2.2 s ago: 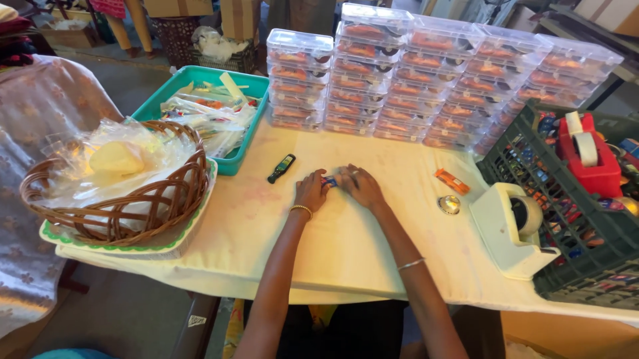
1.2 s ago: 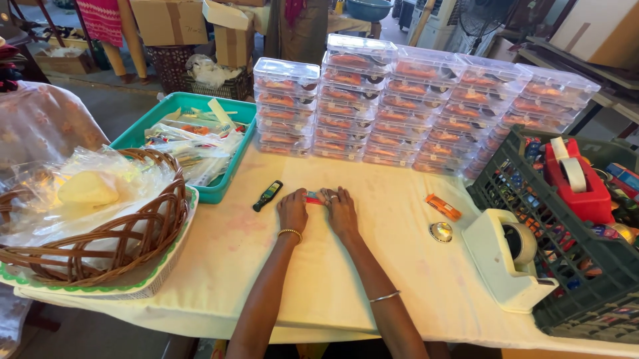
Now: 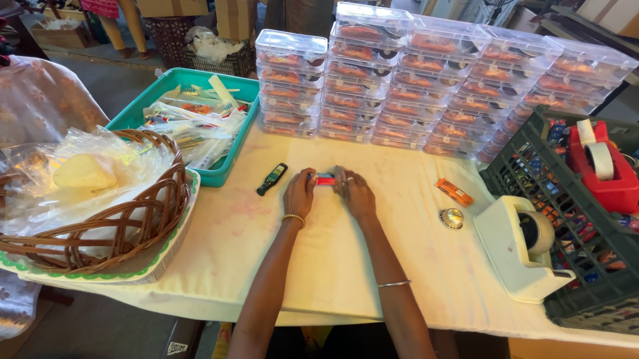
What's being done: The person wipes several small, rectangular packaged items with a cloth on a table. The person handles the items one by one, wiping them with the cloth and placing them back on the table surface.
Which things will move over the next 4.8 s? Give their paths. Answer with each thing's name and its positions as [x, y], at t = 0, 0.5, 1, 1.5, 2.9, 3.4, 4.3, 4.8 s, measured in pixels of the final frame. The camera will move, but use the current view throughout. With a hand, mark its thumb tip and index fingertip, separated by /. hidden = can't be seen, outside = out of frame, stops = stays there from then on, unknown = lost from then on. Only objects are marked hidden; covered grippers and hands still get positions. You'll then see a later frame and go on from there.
red and blue toothpaste box: [324, 179] [307, 181] [328, 183] [320, 179] [309, 164] [367, 167] [363, 179] [339, 178]
small brown cloth: [341, 179] [311, 179] [344, 185] [339, 176] [324, 178] [357, 168] [362, 165] [323, 170]
left hand: [315, 177]/[313, 172] [306, 175]/[308, 167] [309, 172]/[317, 170] [307, 171]/[309, 173] [319, 182]/[312, 169] [353, 202]/[356, 182] [357, 201]/[352, 179] [321, 177]/[325, 182]
right hand: [342, 185]/[341, 175] [319, 192]/[318, 170] [349, 171]/[341, 182] [343, 175]/[344, 167] [341, 177]/[332, 175] [365, 167]/[375, 153] [382, 171]/[368, 170] [326, 185]/[326, 165]

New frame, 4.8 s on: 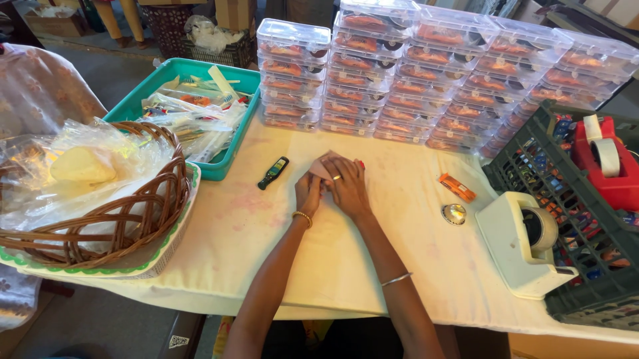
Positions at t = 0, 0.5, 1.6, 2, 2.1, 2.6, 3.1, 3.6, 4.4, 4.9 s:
red and blue toothpaste box: [339, 174] [316, 179] [324, 178] [312, 175] [312, 174] [311, 173] [345, 179] [360, 184] [368, 184] [363, 193]
small brown cloth: [323, 166] [320, 173] [333, 185] [321, 182] [324, 190] [326, 182] [368, 166] [377, 178] stops
left hand: [321, 172]/[325, 177] [314, 168]/[320, 175] [325, 173]/[327, 167] [303, 163]/[304, 161] [302, 163]/[305, 159] [300, 163]/[298, 162] [341, 185]/[335, 175] [352, 192]/[347, 174] [360, 204]/[353, 188] [360, 210]/[351, 194]
right hand: [326, 180]/[326, 160] [323, 183]/[327, 168] [325, 181]/[322, 186] [311, 191]/[324, 180] [314, 191]/[315, 187] [317, 190]/[336, 173] [378, 162]/[372, 163] [402, 178]/[376, 169] [392, 164]/[368, 169] [382, 163]/[375, 168]

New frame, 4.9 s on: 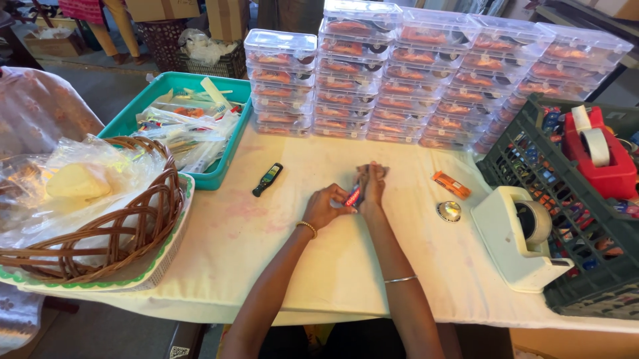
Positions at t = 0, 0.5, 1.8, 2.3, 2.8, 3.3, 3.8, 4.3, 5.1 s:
red and blue toothpaste box: [355, 192] [342, 186] [356, 162] [350, 180] [345, 182] [358, 164] [350, 182] [344, 177] [321, 172]
small brown cloth: [368, 177] [361, 180] [351, 176] [367, 176] [379, 174] [353, 180] [357, 173] [349, 176] [334, 182]
left hand: [353, 209]/[343, 194] [338, 187]/[333, 189] [343, 198]/[338, 185] [341, 190]/[340, 181] [327, 178]/[328, 192] [344, 198]/[340, 185] [347, 197]/[342, 182] [331, 183]/[332, 194] [305, 169]/[296, 154]
right hand: [373, 161]/[366, 167] [370, 165]/[358, 171] [357, 163]/[344, 171] [378, 163]/[363, 169] [376, 160]/[369, 169] [361, 169]/[344, 173] [362, 161]/[347, 166] [353, 162]/[344, 167] [325, 183]/[336, 176]

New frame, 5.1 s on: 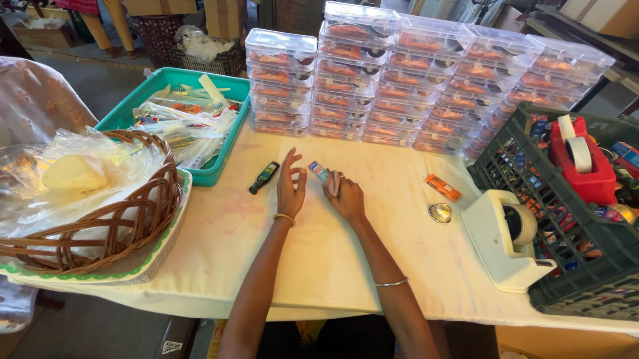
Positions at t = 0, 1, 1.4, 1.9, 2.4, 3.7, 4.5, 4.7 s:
red and blue toothpaste box: [321, 173] [309, 182] [323, 180] [337, 185] [340, 189] [321, 182] [314, 184] [331, 175]
small brown cloth: [332, 183] [328, 185] [351, 176] [359, 181] [351, 186] [347, 177] [325, 190] [336, 180]
left hand: [306, 169]/[296, 154] [297, 171]/[300, 177] [306, 175]/[310, 175] [329, 190]/[328, 181] [337, 201]/[335, 182] [317, 181]/[314, 178] [319, 183]/[314, 177] [314, 181]/[312, 171]
right hand: [325, 184]/[335, 177] [325, 189]/[334, 179] [341, 169]/[339, 175] [372, 166]/[358, 172] [354, 165]/[347, 174] [342, 174]/[342, 176] [315, 195]/[324, 186] [315, 186]/[322, 181]

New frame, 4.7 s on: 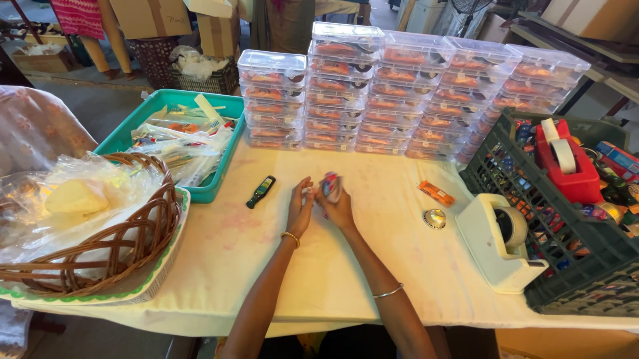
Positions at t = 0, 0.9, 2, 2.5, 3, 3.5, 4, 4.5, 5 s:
red and blue toothpaste box: [329, 184] [333, 186] [328, 187] [283, 183] [280, 188] stops
small brown cloth: [334, 189] [346, 184] [341, 180] [451, 192] [365, 189] [347, 188] [312, 192] [324, 193] [333, 185]
orange packet: [435, 193] [435, 193] [435, 193] [429, 187] [346, 183] [329, 195] [307, 203] [317, 205] [318, 207]
left hand: [313, 192]/[311, 181] [330, 206]/[329, 197] [306, 187]/[313, 191] [288, 194]/[277, 181] [314, 200]/[309, 186] [326, 202]/[319, 190] [292, 186]/[307, 181] [303, 185]/[325, 199] [302, 187]/[329, 192]
right hand: [315, 196]/[321, 191] [338, 181]/[341, 192] [355, 171]/[351, 184] [425, 193]/[434, 188] [354, 190]/[356, 187] [335, 189]/[349, 194] [315, 213]/[305, 191] [324, 196]/[322, 182] [327, 191]/[329, 174]

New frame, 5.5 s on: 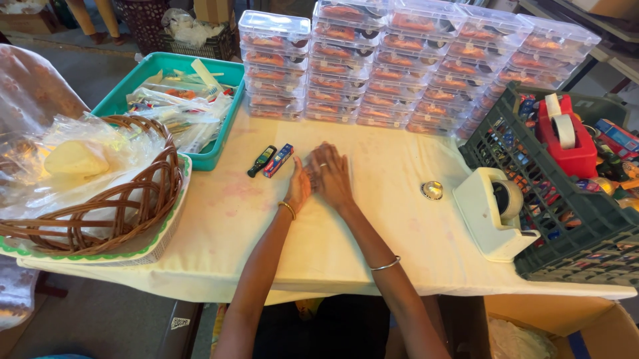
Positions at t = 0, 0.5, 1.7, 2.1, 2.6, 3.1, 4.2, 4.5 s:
small brown cloth: [318, 162] [304, 165] [318, 155] [313, 153] [337, 159] [362, 145] [314, 151] [312, 151]
orange packet: [307, 177] [313, 155] [310, 173] [311, 174] [327, 176] [326, 168] [304, 174] [306, 175]
left hand: [291, 156]/[319, 158] [282, 157]/[310, 153] [292, 157]/[320, 159] [304, 158]/[315, 166] [342, 185]/[334, 164] [325, 169]/[324, 155] [301, 158]/[308, 157] [304, 157]/[311, 159]
right hand: [316, 173]/[314, 150] [305, 180]/[303, 165] [319, 168]/[317, 151] [314, 168]/[313, 147] [339, 154]/[341, 155] [371, 148]/[362, 147] [309, 170]/[308, 149] [314, 171]/[309, 157]

